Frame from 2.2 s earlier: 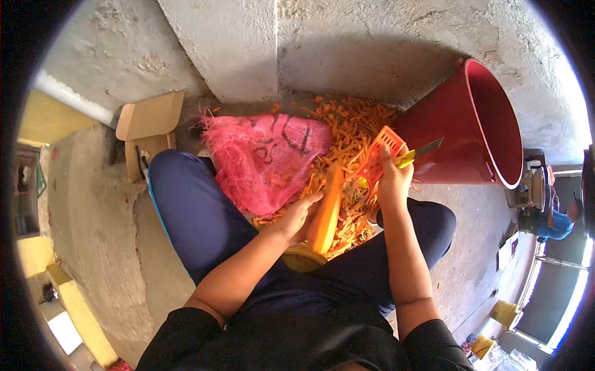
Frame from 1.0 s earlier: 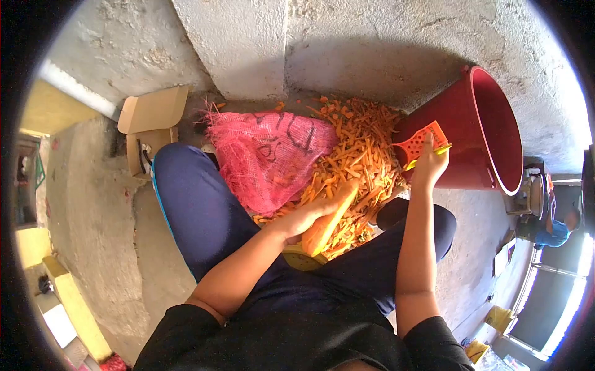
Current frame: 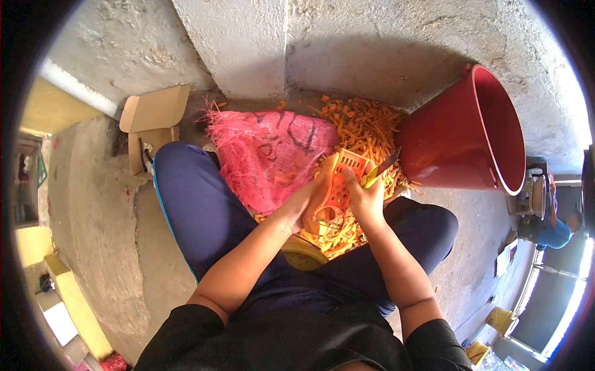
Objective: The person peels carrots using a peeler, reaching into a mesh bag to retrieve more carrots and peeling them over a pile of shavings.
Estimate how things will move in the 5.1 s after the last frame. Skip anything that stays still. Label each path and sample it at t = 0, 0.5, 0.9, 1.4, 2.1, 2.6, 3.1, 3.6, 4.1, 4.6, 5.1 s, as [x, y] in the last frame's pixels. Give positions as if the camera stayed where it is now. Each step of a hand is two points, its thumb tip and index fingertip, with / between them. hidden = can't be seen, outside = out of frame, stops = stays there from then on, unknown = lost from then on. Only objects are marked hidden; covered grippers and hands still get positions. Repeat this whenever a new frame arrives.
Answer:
large thick carrot: [321, 192] [323, 206] [327, 208] [323, 191] [331, 206] [321, 197] [323, 207] [326, 213] [324, 215] [334, 212] [338, 196]
orange plastic peeler: [340, 186] [343, 179] [414, 144] [346, 182] [394, 145] [373, 159] [335, 190] [338, 185] [336, 182] [350, 173] [348, 170]
small knife with yellow-green handle: [377, 173] [373, 174] [430, 153] [383, 169] [418, 149] [406, 157] [375, 182] [369, 172] [365, 166] [378, 160] [378, 159]
left hand: [324, 175]/[342, 182] [322, 183]/[337, 193] [324, 192]/[336, 200] [316, 177]/[335, 185] [323, 187]/[338, 199] [324, 188]/[329, 187] [320, 179]/[340, 183] [320, 178]/[338, 184] [325, 178]/[341, 188] [328, 184]/[345, 196] [348, 208]/[345, 179]
right hand: [345, 169]/[343, 163] [349, 166]/[357, 161] [425, 133]/[427, 133] [351, 165]/[350, 160] [404, 134]/[409, 136] [381, 147]/[381, 147] [344, 172]/[347, 167] [348, 165]/[353, 165] [344, 163]/[347, 162] [355, 157]/[354, 158] [359, 151]/[359, 147]

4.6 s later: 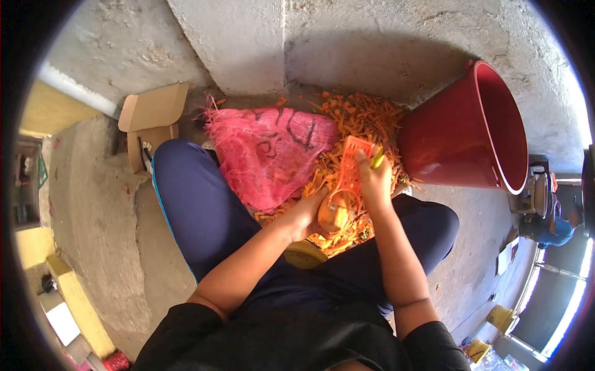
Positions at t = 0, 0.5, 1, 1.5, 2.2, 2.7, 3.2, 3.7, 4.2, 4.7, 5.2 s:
large thick carrot: [333, 211] [336, 195] [340, 197] [347, 194] [333, 200] [335, 203] [326, 207] [327, 209] [329, 200] [332, 176] [335, 202]
orange plastic peeler: [350, 172] [348, 169] [351, 171] [404, 150] [361, 167] [382, 149] [344, 181] [344, 179] [346, 171] stops
small knife with yellow-green handle: [378, 159] [378, 157] [387, 154] [443, 152] [405, 160] [409, 150] [385, 173] [375, 171] [381, 163] [389, 161] [384, 152]
left hand: [326, 183]/[344, 195] [346, 208]/[344, 178] [346, 214]/[346, 189] [340, 217]/[343, 195] [323, 178]/[343, 185] [323, 182]/[342, 200] [324, 180]/[345, 187] [325, 176]/[345, 183] [322, 170]/[340, 179] [320, 171]/[339, 173] [335, 185]/[344, 168]
right hand: [355, 155]/[353, 156] [359, 149]/[358, 145] [371, 148]/[368, 147] [424, 137]/[419, 139] [378, 148]/[374, 157] [396, 135]/[398, 146] [361, 159]/[362, 170] [357, 158]/[363, 166] [364, 151]/[365, 155] [370, 149]/[365, 163] [362, 142]/[357, 156]

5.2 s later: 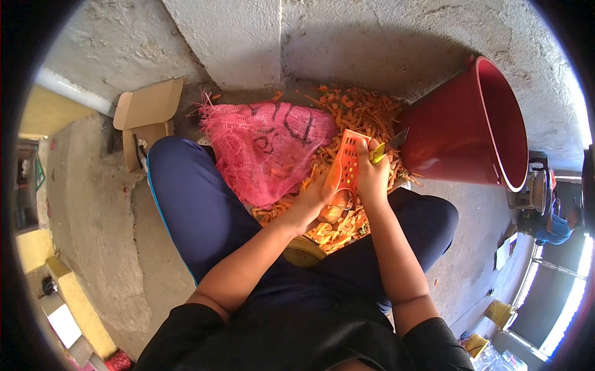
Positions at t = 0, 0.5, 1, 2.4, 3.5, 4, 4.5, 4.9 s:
large thick carrot: [334, 200] [344, 193] [362, 220] [343, 200] [329, 185] [330, 191] [325, 189] [335, 190]
orange plastic peeler: [348, 166] [349, 166] [387, 140] [422, 140] [364, 205] [360, 206] [355, 208] [353, 179]
small knife with yellow-green handle: [385, 148] [390, 144] [416, 132] [444, 145] [360, 181] [356, 183] [350, 178] [365, 160]
left hand: [334, 184]/[342, 165] [347, 212]/[342, 168] [350, 259]/[363, 202] [336, 201]/[345, 196] [338, 202]/[334, 190] [333, 204]/[321, 192] [332, 204]/[324, 190] [336, 203]/[326, 190]
right hand: [362, 139]/[357, 153] [369, 134]/[360, 138] [402, 123]/[394, 128] [442, 130]/[435, 137] [351, 190]/[352, 181] [346, 188]/[348, 184] [344, 178]/[346, 176] [355, 163]/[356, 165]

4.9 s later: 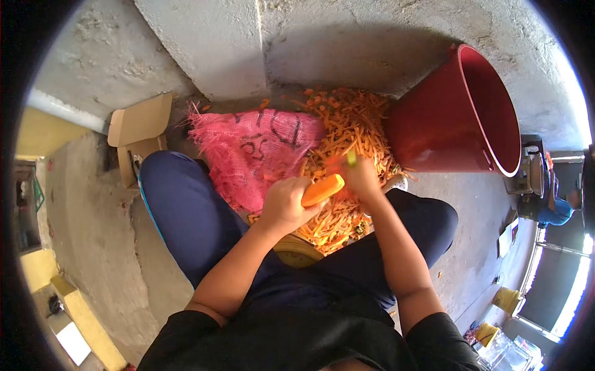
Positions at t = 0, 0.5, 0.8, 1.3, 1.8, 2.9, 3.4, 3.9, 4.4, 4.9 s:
large thick carrot: [321, 190] [322, 191] [320, 199] [325, 199] [310, 204] [307, 182] [323, 196] [294, 169] [301, 172] [301, 171]
orange plastic peeler: [341, 178] [365, 150] [359, 155] [373, 142] [366, 152] [344, 190] [363, 163] [336, 203] stops
small knife with yellow-green handle: [351, 159] [398, 144] [404, 149] [408, 140] [384, 152] [368, 155] [393, 139] [325, 177] stops
left hand: [323, 202]/[311, 190] [319, 202]/[308, 190] [325, 205]/[313, 197] [331, 213]/[323, 203] [311, 187]/[321, 180] [319, 200]/[308, 167] [330, 209]/[322, 183] [296, 178]/[286, 156] [300, 185]/[293, 161] [302, 183]/[293, 162]
right hand: [342, 162]/[343, 164] [392, 132]/[385, 140] [383, 133]/[376, 141] [393, 130]/[384, 137] [379, 132]/[381, 135] [344, 161]/[337, 167] [371, 136]/[363, 144] [333, 185]/[332, 179] [331, 183]/[329, 178] [323, 182]/[327, 182]

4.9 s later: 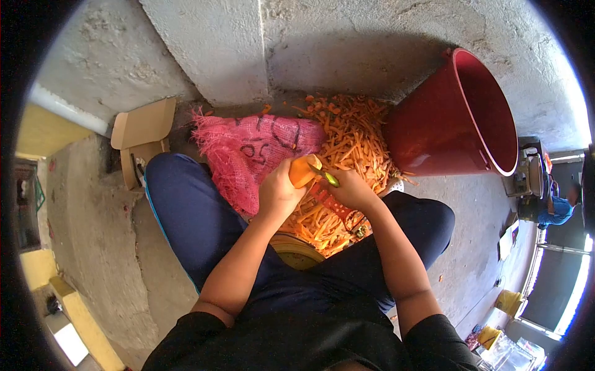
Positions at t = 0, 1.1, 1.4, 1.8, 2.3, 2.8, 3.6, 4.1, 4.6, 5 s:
large thick carrot: [303, 172] [309, 176] [313, 179] [320, 191] [321, 186] [338, 223] [316, 202] [345, 186] [468, 88] hidden
orange plastic peeler: [336, 203] [338, 208] [336, 211] [344, 213] [360, 161] [366, 154] [345, 164] [350, 178] [356, 194] [380, 163]
small knife with yellow-green handle: [326, 175] [331, 180] [331, 186] [355, 167] [380, 146] [387, 141] [360, 144] [353, 154] [346, 166] [381, 138]
left hand: [303, 183]/[295, 163] [311, 187]/[304, 171] [306, 185]/[302, 169] [317, 202]/[320, 180] [320, 198]/[316, 170] [333, 230]/[335, 203] [318, 206]/[323, 186] [346, 192]/[355, 189] [261, 137]/[259, 138] [226, 164]/[224, 168]
right hand: [324, 182]/[328, 182] [328, 186]/[328, 184] [328, 193]/[329, 192] [328, 191]/[329, 187] [368, 145]/[365, 146] [377, 135]/[375, 143] [348, 146]/[353, 156] [339, 195]/[341, 192] [347, 175]/[353, 175] [371, 140]/[373, 145]

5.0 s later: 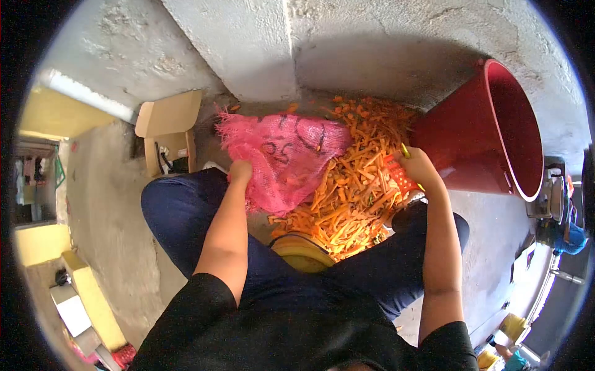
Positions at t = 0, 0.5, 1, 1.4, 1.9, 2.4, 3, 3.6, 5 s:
orange plastic peeler: [402, 177] [385, 158] [382, 157] [380, 156] [377, 156] [376, 156] [375, 158] [374, 159] [392, 174]
small knife with yellow-green handle: [405, 151] [385, 132] [380, 132] [377, 132] [374, 133] [372, 137] [370, 139] [371, 138] [391, 147]
pink mesh sack: [281, 158] [284, 152] [290, 155] [287, 156] [284, 166] [286, 155] [285, 163] [285, 158] [292, 162]
left hand: [248, 161]/[246, 165] [260, 165]/[265, 164] [280, 172]/[280, 174] [262, 171]/[259, 171] [253, 169]/[252, 169] [259, 164]/[254, 165] [261, 170]/[255, 169] [261, 169]/[256, 167] [257, 194]/[247, 182]
right hand: [394, 152]/[397, 157] [378, 135]/[382, 140] [376, 136]/[380, 140] [373, 136]/[379, 140] [370, 136]/[379, 141] [367, 139]/[377, 144] [366, 142]/[375, 146] [368, 143]/[377, 145] [383, 150]/[388, 152]

